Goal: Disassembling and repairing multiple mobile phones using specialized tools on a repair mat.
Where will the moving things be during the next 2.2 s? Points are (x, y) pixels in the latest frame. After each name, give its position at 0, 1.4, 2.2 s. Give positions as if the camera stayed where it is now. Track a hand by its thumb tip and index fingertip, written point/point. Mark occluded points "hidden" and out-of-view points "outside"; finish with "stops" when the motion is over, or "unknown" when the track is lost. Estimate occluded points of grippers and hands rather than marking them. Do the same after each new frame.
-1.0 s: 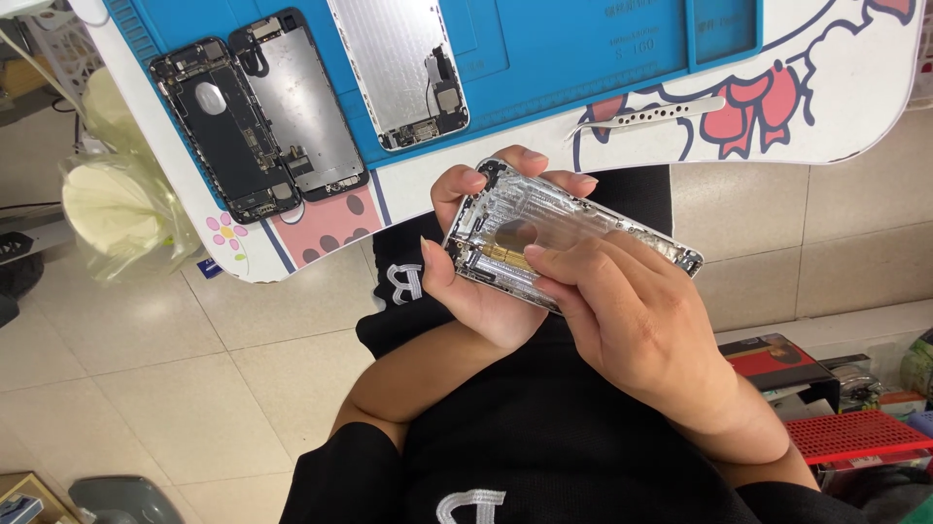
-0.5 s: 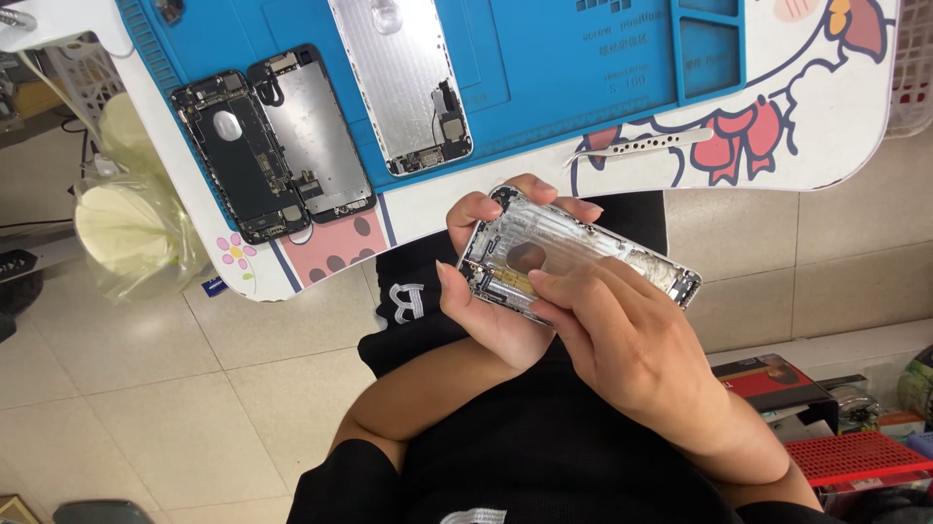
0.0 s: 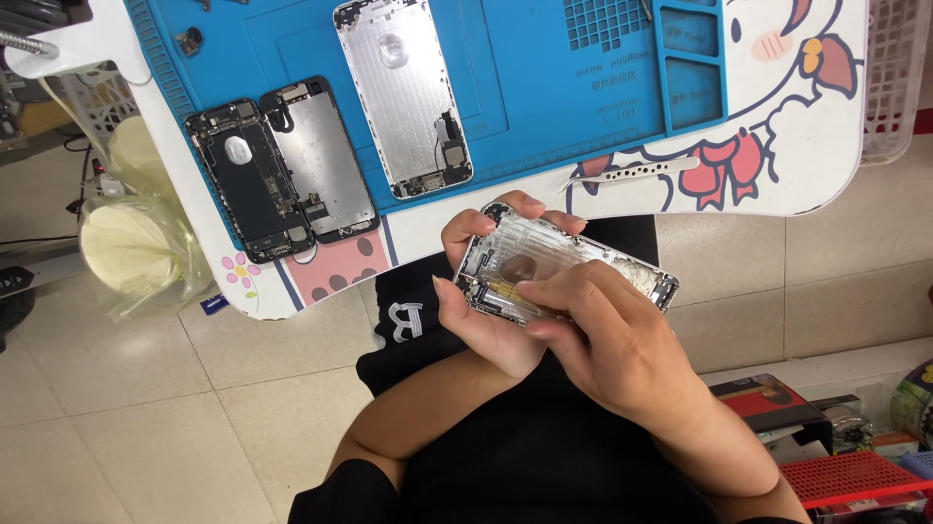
gold screwdriver: (525, 297) (543, 298) (538, 279)
right hand: (529, 317)/(535, 291) (517, 303)/(547, 262) (527, 275)/(543, 247)

